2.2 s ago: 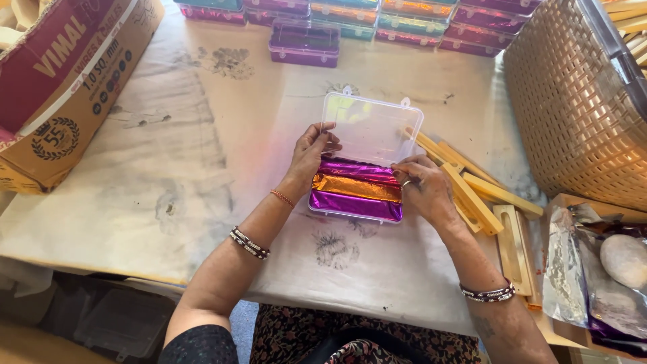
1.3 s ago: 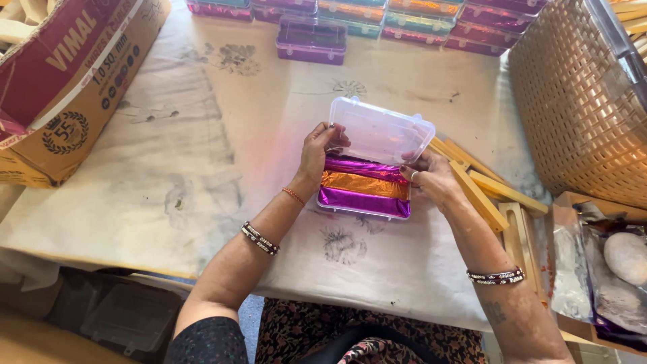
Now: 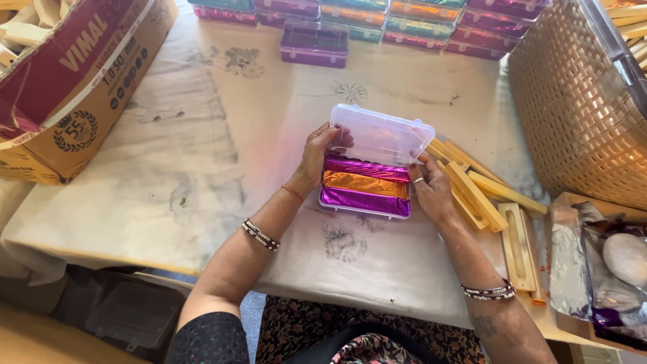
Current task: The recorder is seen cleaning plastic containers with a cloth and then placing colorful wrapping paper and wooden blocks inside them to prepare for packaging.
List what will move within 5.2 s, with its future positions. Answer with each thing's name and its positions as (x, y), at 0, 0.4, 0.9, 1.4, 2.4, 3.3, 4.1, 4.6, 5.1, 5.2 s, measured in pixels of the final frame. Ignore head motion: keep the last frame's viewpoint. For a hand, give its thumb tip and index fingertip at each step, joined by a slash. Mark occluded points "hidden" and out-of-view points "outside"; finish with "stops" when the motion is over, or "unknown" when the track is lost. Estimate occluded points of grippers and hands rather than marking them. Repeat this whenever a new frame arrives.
clear plastic box with purple and orange foil contents: (366, 184) (366, 186) (361, 189) (367, 177) (370, 176) (367, 149) (369, 150) (367, 150) (336, 122) (320, 112)
left hand: (335, 127)/(346, 132) (336, 125)/(347, 132) (334, 125)/(345, 132) (318, 120)/(347, 139) (347, 214)/(366, 158) (345, 184)/(354, 135) (347, 150)/(345, 125) (343, 147)/(325, 120) (298, 113)/(292, 108) (283, 110)/(276, 106)
right hand: (412, 165)/(410, 152) (401, 180)/(404, 167) (394, 179)/(395, 164) (436, 151)/(429, 126) (398, 167)/(391, 157) (379, 189)/(384, 149) (413, 156)/(416, 142) (404, 165)/(410, 159) (381, 172)/(391, 170) (377, 174)/(391, 171)

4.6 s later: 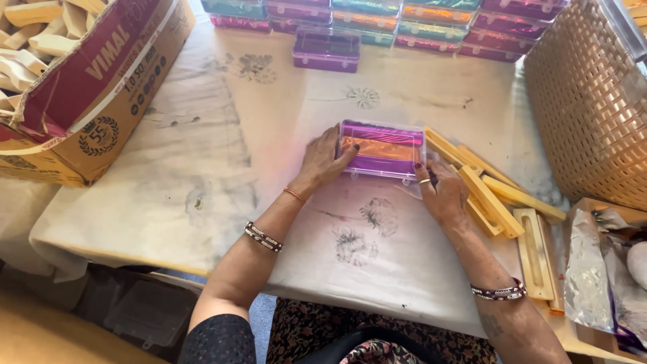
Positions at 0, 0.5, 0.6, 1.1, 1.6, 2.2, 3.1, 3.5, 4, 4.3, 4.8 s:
clear plastic box with purple and orange foil contents: (381, 152) (350, 123) (333, 113) (309, 71) (311, 42) (312, 35) (318, 33) stops
left hand: (357, 148)/(338, 121) (312, 115)/(306, 110) (298, 112)/(290, 108) (275, 65)/(267, 64) (298, 51)/(262, 50) (308, 54)/(287, 51) (344, 122)/(322, 99) (383, 245)/(384, 216) outside outside (506, 271)/(530, 255)
right hand: (418, 167)/(424, 161) (395, 174)/(405, 172) (391, 176)/(405, 172) (396, 175)/(406, 174) (390, 176)/(400, 173) (390, 175)/(398, 171) (393, 169)/(399, 165) (388, 174)/(396, 156) (394, 170)/(401, 153) (395, 170)/(402, 153) (398, 176)/(401, 162)

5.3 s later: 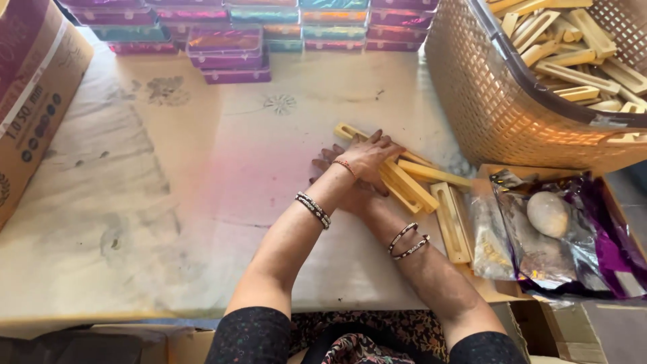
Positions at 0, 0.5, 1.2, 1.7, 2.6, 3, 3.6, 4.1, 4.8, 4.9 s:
slotted wooden block: (400, 191) (406, 158) (368, 145) stops
slotted wooden block: (410, 186) (411, 146) (385, 131) stops
slotted wooden block: (417, 159) (393, 118) (380, 116) stops
slotted wooden block: (435, 174) (438, 143) stops
slotted wooden block: (451, 222) (451, 222) (449, 215) (453, 164) (433, 158) stops
slotted wooden block: (464, 222) (462, 221) (460, 220) (452, 171) (428, 171) stops
left hand: (380, 197)/(402, 149) (393, 165)/(404, 119) (442, 191)/(452, 196) (423, 158)/(428, 147) (322, 168)/(324, 146) (327, 183)/(332, 163) stops
right hand: (320, 184)/(316, 159) (319, 182)/(319, 161) (321, 183)/(324, 164) (320, 184)/(322, 165) (328, 173)/(327, 162) (371, 226)/(382, 204) (467, 254)/(465, 229) (473, 245)/(480, 238) (453, 246)/(453, 241) (442, 247)/(440, 242)

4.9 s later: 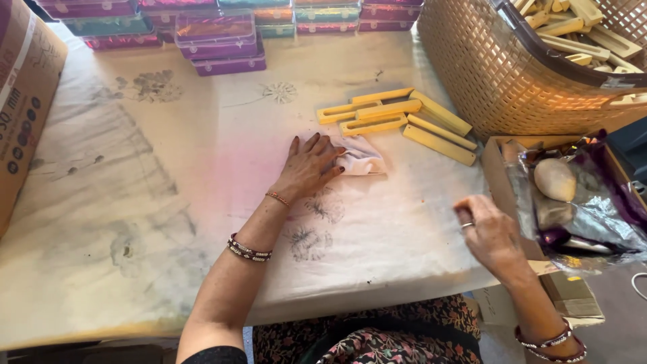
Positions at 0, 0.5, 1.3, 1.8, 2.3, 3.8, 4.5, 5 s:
small pale pink cloth: (360, 156) (356, 157) (355, 153) (332, 150) hidden (363, 142) (366, 136) (345, 147)
slotted wooden block: (374, 124) (374, 124) (374, 124) (374, 124) (371, 124) (347, 153) (349, 154) (342, 155)
left hand: (340, 170)/(341, 151) (338, 170)/(339, 150) (339, 169)/(339, 150) (323, 151)/(325, 134) (341, 137)/(337, 117) (328, 153)/(321, 162) (337, 173)/(325, 158) (332, 160)/(326, 158)
right hand: (466, 217)/(462, 213) (465, 360)/(460, 362) (376, 183)/(386, 182) (342, 167)/(335, 148) (346, 164)/(341, 156) (365, 148)/(359, 135) (371, 144)/(364, 132) (351, 156)/(343, 144)

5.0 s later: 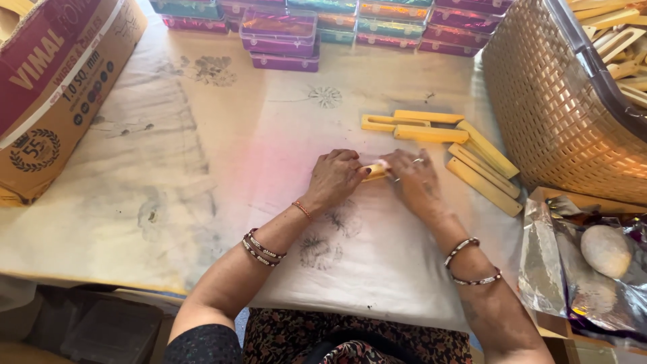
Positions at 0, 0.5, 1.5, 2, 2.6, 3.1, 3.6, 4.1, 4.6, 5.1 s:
small pale pink cloth: (382, 164) (376, 161) (414, 156) (372, 172) (365, 169) (409, 156) (370, 164) (405, 158) (400, 163) (373, 167)
slotted wooden block: (378, 171) (392, 165) (388, 168) (392, 166) (398, 167) (389, 166) (404, 170) (392, 172) (386, 168) (392, 172)
left hand: (366, 174)/(361, 171) (369, 187)/(366, 167) (362, 168)/(360, 168) (370, 187)/(362, 168) (365, 176)/(365, 171) (371, 184)/(369, 163) (372, 178)/(369, 155) (374, 192)/(373, 166) (368, 178)/(365, 162) (370, 180)/(368, 170)
right hand: (386, 174)/(381, 160) (390, 170)/(381, 152) (417, 162)/(416, 149) (378, 179)/(371, 160) (378, 182)/(373, 161) (422, 166)/(415, 152) (385, 176)/(378, 156) (414, 165)/(411, 150) (405, 169)/(402, 154) (386, 180)/(377, 162)

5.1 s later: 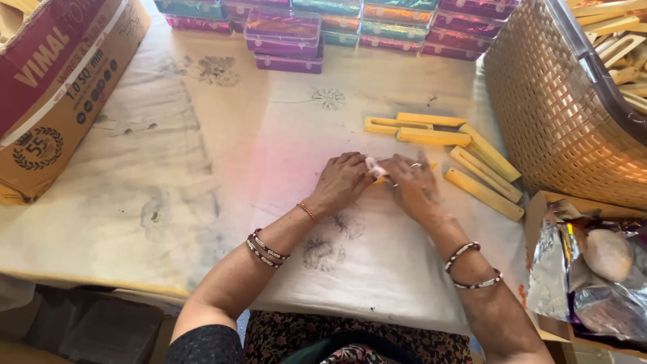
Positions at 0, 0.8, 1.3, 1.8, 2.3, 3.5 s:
small pale pink cloth: (375, 168) (401, 158) (404, 147) (408, 155) (409, 156) (415, 156)
slotted wooden block: (394, 173) (390, 174) (390, 172) (387, 167) (337, 110) (307, 122)
slotted wooden block: (395, 126) (395, 126) (395, 126) (395, 126) (395, 126) (409, 126)
left hand: (372, 181)/(370, 171) (366, 173)/(360, 178) (370, 189)/(364, 171) (367, 183)/(362, 167) (322, 131)/(311, 116) (377, 138)/(377, 112)
right hand: (388, 181)/(380, 163) (409, 172)/(405, 155) (415, 165)/(409, 150) (421, 169)/(411, 153) (425, 170)/(418, 154) (426, 171)/(413, 154)

